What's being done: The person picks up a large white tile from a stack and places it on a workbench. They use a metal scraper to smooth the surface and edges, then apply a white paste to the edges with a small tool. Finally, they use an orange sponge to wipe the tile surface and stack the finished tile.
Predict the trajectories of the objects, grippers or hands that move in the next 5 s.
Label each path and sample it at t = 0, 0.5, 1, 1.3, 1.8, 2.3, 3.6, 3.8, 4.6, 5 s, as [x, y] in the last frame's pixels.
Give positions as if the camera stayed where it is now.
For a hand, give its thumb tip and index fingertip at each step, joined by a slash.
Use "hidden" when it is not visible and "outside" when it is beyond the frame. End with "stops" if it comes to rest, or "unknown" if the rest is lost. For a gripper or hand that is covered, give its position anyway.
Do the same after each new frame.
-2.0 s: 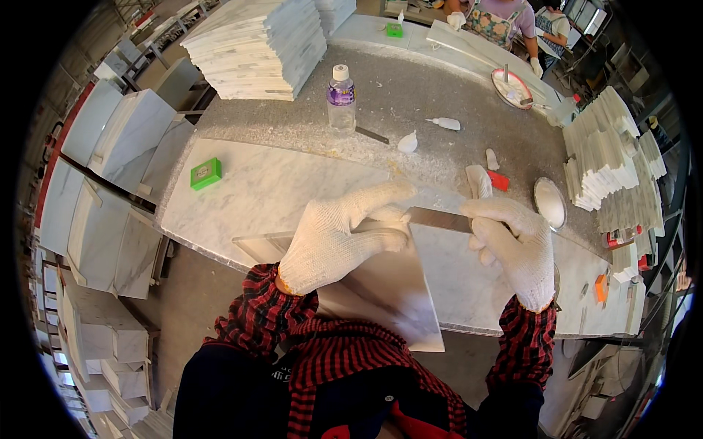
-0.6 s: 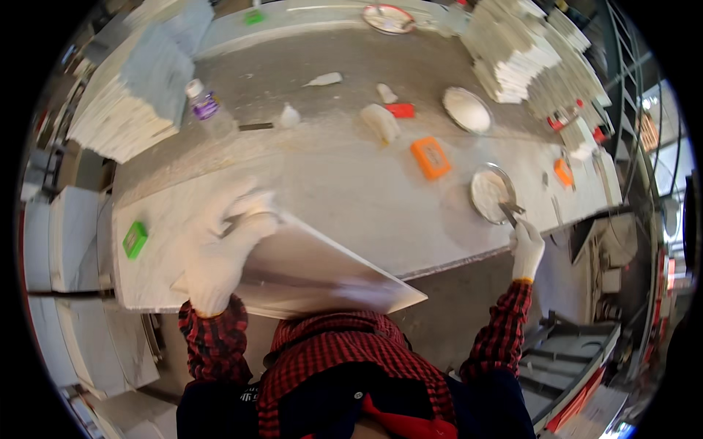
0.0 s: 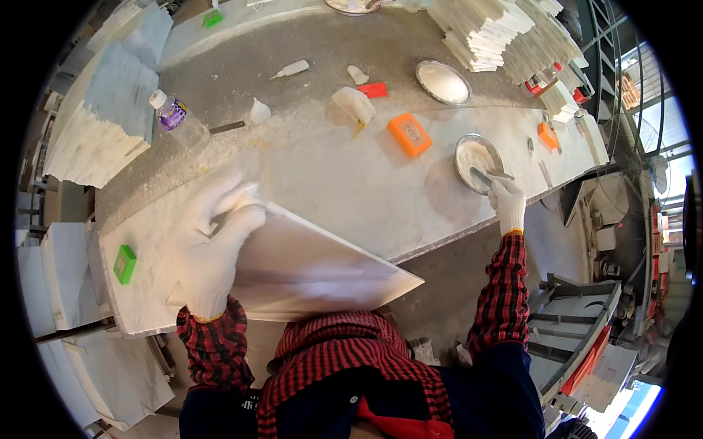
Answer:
white marble tile: [299, 269] [272, 279] [266, 284] [268, 282] [264, 285] [269, 280] [278, 279] [283, 278] [274, 282] [262, 293]
flat metal scraper blade: [483, 179] [439, 177] [294, 180] [281, 184] [277, 185] [403, 145] [466, 171] stops
small white glue bottle: [259, 111] [259, 111] [259, 111] [259, 111] [259, 111] [259, 111] [259, 111] [254, 110] [292, 186] [245, 210]
left hand: [254, 216]/[235, 175] [267, 213]/[257, 177] [273, 217]/[259, 172] [272, 218]/[258, 174] [273, 220]/[257, 172] [273, 220]/[260, 177] [275, 224]/[222, 184] [279, 230]/[231, 192] [276, 219]/[222, 178] [277, 218]/[213, 172]
right hand: [497, 184]/[490, 180] [468, 159]/[456, 152] [361, 156]/[345, 158] [351, 154]/[332, 154] [349, 157]/[330, 151] [444, 149]/[428, 139] [270, 123]/[274, 101] [263, 122]/[266, 114] [362, 167]/[351, 161] [346, 166]/[337, 169]

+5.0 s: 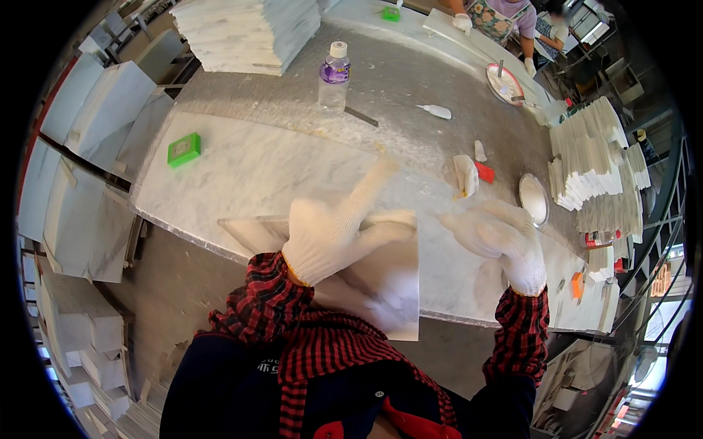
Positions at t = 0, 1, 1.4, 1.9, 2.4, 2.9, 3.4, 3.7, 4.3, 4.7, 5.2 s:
white marble tile: [349, 277] [351, 275] [350, 275] [350, 275] [351, 275] [352, 273] [363, 269] [371, 265] [383, 274] [390, 277] [371, 268]
flat metal scraper blade: [531, 279] [531, 279] [531, 279] [531, 279] [531, 279] [531, 279] [531, 279] [531, 279] [522, 290] [527, 281] [530, 252]
small white glue bottle: [467, 228] [449, 220] [448, 220] [445, 219] [452, 223] [482, 166] [420, 151] [426, 151] stops
left hand: [401, 228]/[386, 159] [395, 232]/[384, 164] [398, 236]/[386, 164] [398, 238]/[386, 165] [398, 236]/[385, 160] [399, 234]/[379, 154] [396, 231]/[378, 154] [378, 238]/[351, 170] [368, 218]/[343, 144] [383, 222]/[352, 143] [393, 226]/[371, 158]
right hand: [484, 232]/[464, 226] [476, 226]/[458, 223] [475, 225]/[455, 220] [472, 227]/[450, 215] [480, 233]/[467, 225] [497, 182]/[479, 175] [418, 147]/[424, 147] [474, 195]/[488, 177] [516, 299]/[515, 299] [523, 289]/[520, 287] [530, 270]/[521, 263]

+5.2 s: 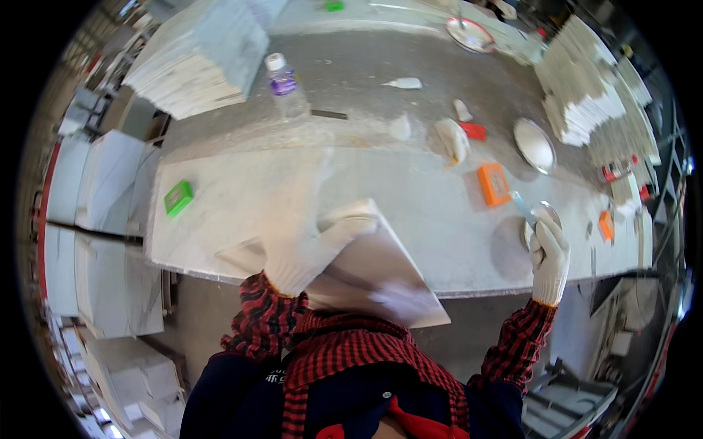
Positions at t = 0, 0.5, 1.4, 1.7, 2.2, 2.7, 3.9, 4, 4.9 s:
white marble tile: [351, 269] [340, 280] [337, 279] [337, 279] [338, 277] [339, 275] [334, 278] stops
flat metal scraper blade: [524, 209] [416, 192] [414, 196] [417, 192] [428, 191] [549, 246] hidden hidden hidden
small white glue bottle: [401, 127] [401, 127] [401, 127] [401, 127] [401, 127] [401, 127] [438, 137] [450, 162] [416, 208]
left hand: [365, 219]/[320, 158] [375, 223]/[320, 151] [374, 225]/[321, 152] [375, 224]/[321, 151] [372, 224]/[317, 152] [378, 231]/[323, 154] [367, 225]/[323, 159] stops
right hand: [544, 224]/[532, 218] [458, 188]/[443, 184] [458, 190]/[441, 186] [459, 189]/[444, 184] [470, 189]/[454, 185] [557, 253]/[552, 250] [437, 152]/[433, 152] [459, 183]/[451, 171] [456, 212]/[445, 200]

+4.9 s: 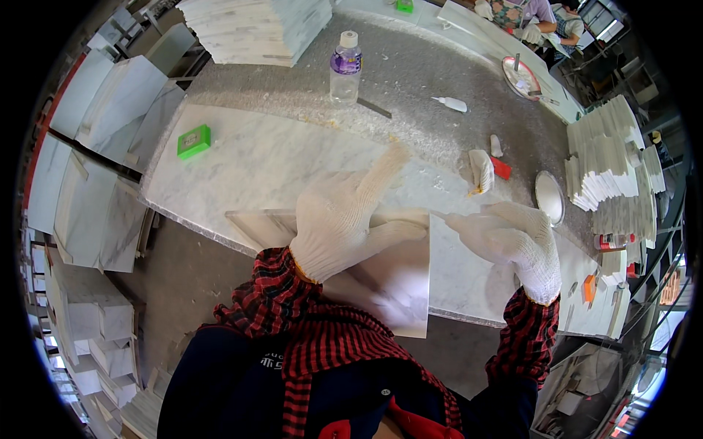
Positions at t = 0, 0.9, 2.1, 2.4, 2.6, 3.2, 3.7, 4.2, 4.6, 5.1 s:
white marble tile: [358, 274] [357, 274] [357, 273] [359, 273] [367, 271] [365, 267] [351, 259] [358, 250] [409, 250] [398, 257]
small white glue bottle: [467, 227] [466, 225] [472, 219] [482, 166] [450, 147] stops
left hand: [407, 230]/[391, 150] [407, 231]/[394, 149] [409, 234]/[394, 150] [410, 231]/[393, 154] [408, 223]/[392, 145] [407, 236]/[382, 151] [283, 280]/[272, 258] [305, 278]/[310, 271] [298, 243]/[291, 251] [366, 192]/[344, 168]
right hand: [497, 241]/[482, 227] [494, 242]/[479, 223] [500, 234]/[482, 221] [484, 177]/[473, 174] [451, 150]/[449, 151] [442, 258]/[431, 238] [407, 267]/[411, 269] [425, 261]/[424, 268] [504, 296]/[489, 283] [419, 312]/[400, 299]

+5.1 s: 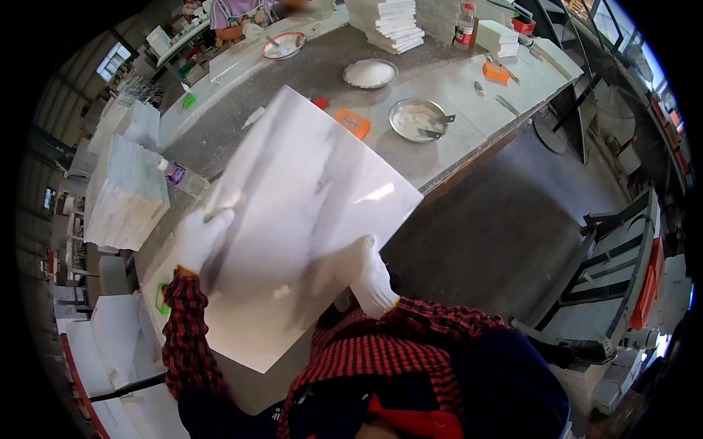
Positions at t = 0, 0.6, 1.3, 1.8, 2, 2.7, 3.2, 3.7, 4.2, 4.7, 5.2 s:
white marble tile: [294, 225] [305, 243] [315, 237] [310, 237] [310, 237] [325, 225] [328, 231] stops
flat metal scraper blade: [429, 134] [429, 134] [429, 134] [429, 134] [430, 132] [416, 206] [386, 222] [391, 228] [396, 236] stops
left hand: [228, 215]/[217, 218] [268, 213]/[257, 218] [274, 222]/[253, 199] [384, 258]/[368, 213] [361, 250]/[365, 215] [372, 185]/[370, 173] [375, 186]/[366, 187] [376, 185]/[366, 186] [372, 186]/[367, 184] stops
right hand: [363, 240]/[356, 249] [381, 259]/[360, 258] [362, 262]/[355, 286] [451, 180]/[451, 171] [433, 136]/[438, 133] [428, 212]/[419, 217] [404, 220]/[392, 223] [406, 227]/[395, 225] [411, 233]/[398, 233] [407, 226]/[396, 225] [407, 227]/[396, 226]

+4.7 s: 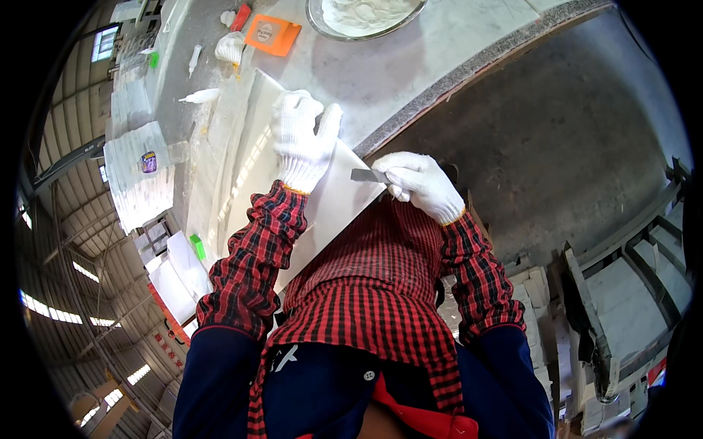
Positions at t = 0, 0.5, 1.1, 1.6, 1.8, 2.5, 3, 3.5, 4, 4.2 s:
white marble tile: [285, 184] [286, 183] [285, 182] [287, 180] [286, 183] [270, 200] stops
flat metal scraper blade: [370, 176] [373, 176] [368, 174] [408, 178] [455, 169] [344, 240] [397, 177] [386, 89] [371, 10] [371, 10]
orange sponge block: [272, 34] [272, 34] [272, 34] [272, 34] [272, 34] [272, 34] [272, 34] [272, 34] [283, 94] [420, 183]
left hand: [331, 111]/[321, 114] [334, 110]/[321, 114] [331, 109]/[320, 112] [336, 108]/[322, 109] [338, 105]/[328, 97] [349, 251]/[351, 240] [339, 246]/[349, 233] [362, 209]/[356, 173] [342, 224]/[343, 191] [346, 209]/[332, 165]
right hand: [388, 169]/[374, 165] [389, 169]/[374, 165] [386, 170]/[371, 168] [425, 179]/[414, 175] [462, 189]/[452, 177] [364, 258]/[365, 248] [407, 215]/[412, 203] [290, 30]/[315, 0] [286, 122]/[285, 77] [418, 193]/[425, 162]

